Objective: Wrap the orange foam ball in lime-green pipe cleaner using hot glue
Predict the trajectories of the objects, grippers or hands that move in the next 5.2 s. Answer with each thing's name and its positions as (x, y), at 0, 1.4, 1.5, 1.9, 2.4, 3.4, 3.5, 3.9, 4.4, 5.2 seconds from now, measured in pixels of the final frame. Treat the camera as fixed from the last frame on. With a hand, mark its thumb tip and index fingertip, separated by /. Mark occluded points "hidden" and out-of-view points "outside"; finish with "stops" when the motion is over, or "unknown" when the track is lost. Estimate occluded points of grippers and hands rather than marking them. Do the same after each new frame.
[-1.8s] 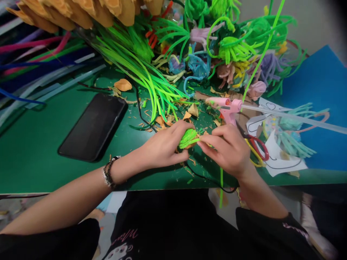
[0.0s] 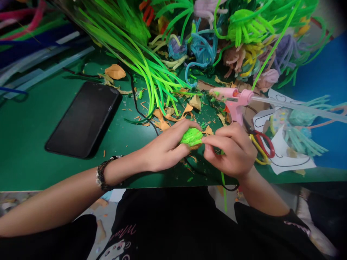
orange ball wrapped in lime-green pipe cleaner: (192, 138) (192, 144) (193, 144) (193, 144) (192, 149) (196, 149) (195, 149) (197, 149) (199, 150) (193, 157)
left hand: (187, 144)/(200, 134) (184, 160)/(203, 127) (184, 160)/(203, 126) (192, 157)/(202, 121) (187, 167)/(204, 125) (185, 166)/(206, 122) (185, 165)/(205, 120) (187, 166)/(204, 120) (191, 167)/(206, 123) (196, 152)/(210, 142)
right hand: (207, 141)/(200, 143) (204, 149)/(215, 161) (205, 147)/(214, 158) (208, 147)/(215, 155) (204, 150)/(220, 159) (210, 150)/(219, 155) (215, 148)/(219, 153) (210, 147)/(221, 153) (213, 146)/(219, 152) (209, 149)/(209, 156)

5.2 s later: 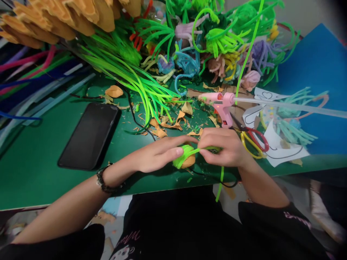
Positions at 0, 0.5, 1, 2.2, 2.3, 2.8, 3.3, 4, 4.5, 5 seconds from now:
orange ball wrapped in lime-green pipe cleaner: (185, 157) (184, 146) (179, 146) (184, 140) (184, 140) (183, 142) (182, 141) (181, 135) (180, 131) (181, 127)
left hand: (185, 151)/(200, 142) (188, 155)/(195, 132) (178, 133)/(189, 132) (185, 147)/(193, 128) (185, 147)/(193, 129) (184, 148)/(191, 135) (182, 147)/(194, 135) (181, 140)/(189, 126) (179, 138)/(187, 121) (179, 135)/(186, 115)
right hand: (198, 148)/(199, 154) (194, 143)/(192, 145) (191, 133)/(191, 137) (190, 139)/(195, 143) (190, 138)/(196, 145) (187, 142)/(198, 153) (188, 140)/(193, 146) (189, 138)/(189, 140) (184, 154)/(181, 153) (226, 127)/(240, 130)

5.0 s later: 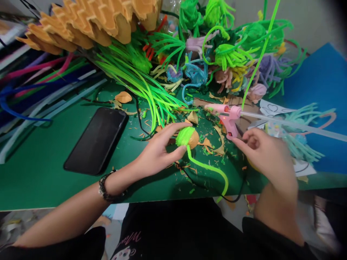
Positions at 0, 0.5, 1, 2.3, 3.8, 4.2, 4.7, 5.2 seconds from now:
orange ball wrapped in lime-green pipe cleaner: (188, 138) (184, 130) (187, 134) (186, 134) (188, 134) (189, 136) (189, 137) (190, 139)
pink hot glue gun: (227, 114) (241, 105) (249, 117) (239, 123) (242, 120) stops
left hand: (185, 147)/(193, 127) (184, 137)/(186, 120) (187, 142)/(188, 123) (188, 142)/(188, 124) (187, 145)/(189, 124) (186, 148)/(191, 126) (186, 150)/(191, 129) (185, 150)/(192, 133)
right hand: (231, 140)/(245, 143) (239, 120)/(240, 114) (224, 130)/(245, 130) (230, 133)/(245, 139) (234, 129)/(249, 134) (229, 131)/(247, 136) (234, 130)/(249, 134) (234, 129)/(248, 132)

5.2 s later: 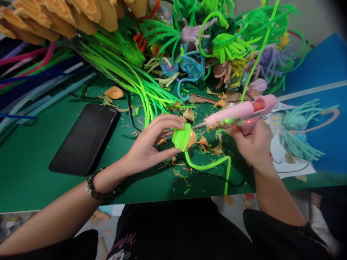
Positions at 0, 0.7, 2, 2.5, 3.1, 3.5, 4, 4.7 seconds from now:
orange ball wrapped in lime-green pipe cleaner: (184, 138) (186, 143) (187, 147) (185, 148) (182, 147) (181, 143) (180, 142) (178, 139)
pink hot glue gun: (241, 114) (244, 116) (246, 118) (246, 117) (247, 117) (246, 117) (246, 119) (247, 121)
left hand: (179, 149)/(185, 131) (182, 152)/(185, 143) (183, 157)/(181, 151) (182, 156)/(179, 154) (187, 162)/(171, 149) (185, 159)/(174, 139) (186, 159)/(173, 138) (186, 167)/(168, 136)
right hand: (232, 127)/(246, 130) (227, 127)/(247, 133) (233, 129)/(251, 135) (235, 129)/(251, 134) (230, 129)/(250, 134) (235, 130)/(252, 134) (235, 132)/(252, 136) (233, 133)/(250, 138)

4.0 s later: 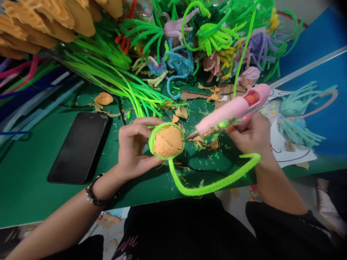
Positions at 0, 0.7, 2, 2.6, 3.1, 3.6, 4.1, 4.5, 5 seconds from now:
orange ball wrapped in lime-green pipe cleaner: (167, 142) (165, 139) (167, 133) (168, 136) (172, 144) (168, 145) (169, 147) (172, 151) (172, 151)
pink hot glue gun: (234, 111) (235, 113) (258, 101) (221, 101) stops
left hand: (176, 158)/(157, 139) (177, 166)/(153, 137) (173, 148)/(157, 128) (166, 141)/(166, 124) (167, 145)/(172, 134) (169, 146)/(172, 134) (171, 151)/(177, 135) (173, 158)/(180, 137) (175, 157)/(182, 140)
right hand: (227, 125)/(245, 128) (225, 126)/(242, 130) (223, 119)/(237, 117) (221, 112)/(220, 107) (263, 109)/(253, 113) (187, 158)/(182, 155) (183, 148)/(180, 151) (182, 144)/(184, 149) (179, 146)/(181, 152)

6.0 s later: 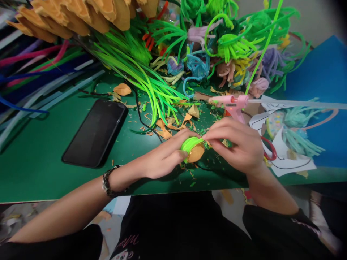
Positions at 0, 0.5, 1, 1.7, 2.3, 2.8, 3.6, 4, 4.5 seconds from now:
orange ball wrapped in lime-green pipe cleaner: (193, 149) (192, 147) (191, 145) (191, 146) (190, 145) (191, 147) (190, 140) stops
left hand: (187, 152)/(202, 141) (187, 153)/(202, 142) (183, 152)/(199, 140) (189, 141)/(202, 139) (186, 127)/(189, 132) (189, 126)/(197, 135) (192, 138)/(196, 130) (192, 140)/(198, 133) (192, 143)/(199, 135)
right hand: (209, 138)/(200, 142) (208, 138)/(199, 143) (207, 138)/(199, 142) (204, 142)/(197, 144) (205, 140)/(201, 142) (206, 138)/(200, 141) (202, 140)/(199, 141) (200, 140)/(202, 144) (198, 143)/(200, 147)

